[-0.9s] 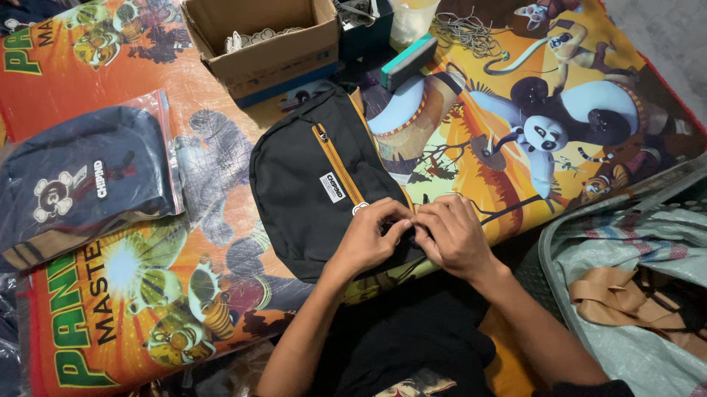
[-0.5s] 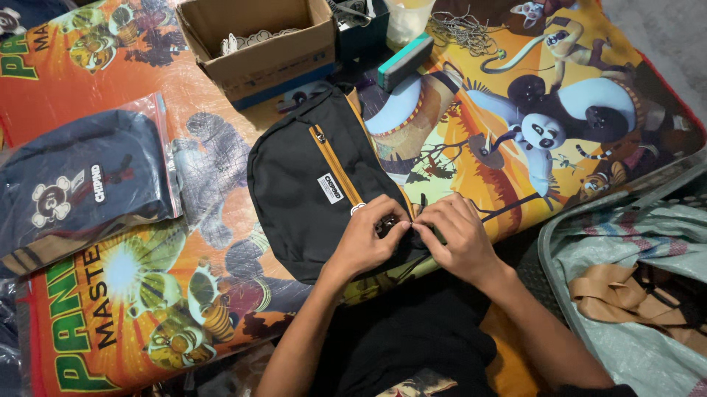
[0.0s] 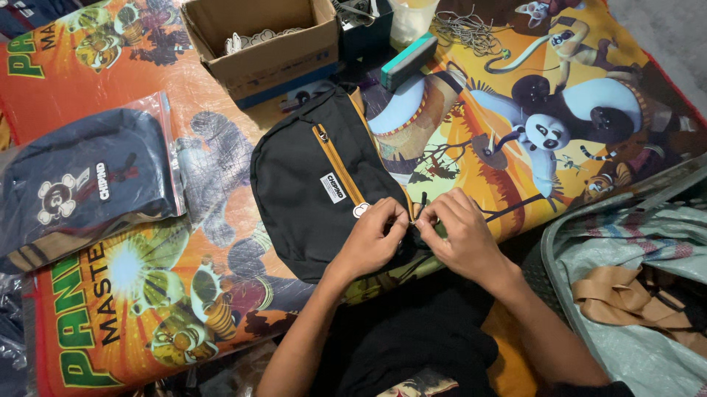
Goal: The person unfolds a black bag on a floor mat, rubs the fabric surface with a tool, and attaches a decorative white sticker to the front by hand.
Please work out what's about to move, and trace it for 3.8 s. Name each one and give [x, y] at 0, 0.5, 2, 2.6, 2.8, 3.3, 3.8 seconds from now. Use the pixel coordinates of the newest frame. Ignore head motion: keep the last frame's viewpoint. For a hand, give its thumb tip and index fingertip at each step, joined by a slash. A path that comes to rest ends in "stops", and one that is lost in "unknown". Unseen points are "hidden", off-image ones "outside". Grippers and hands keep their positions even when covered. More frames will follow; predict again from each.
left hand: [407, 221]/[401, 227] [405, 225]/[399, 229] [409, 221]/[406, 223] [410, 220]/[406, 224] [410, 218]/[406, 224] [409, 219]/[404, 224] [406, 242]/[404, 238]
right hand: [417, 218]/[425, 223] [422, 210]/[430, 218] [415, 221]/[419, 224] [418, 219]/[421, 218] [417, 221]/[419, 222] [422, 221]/[425, 224] [383, 170]/[384, 159]

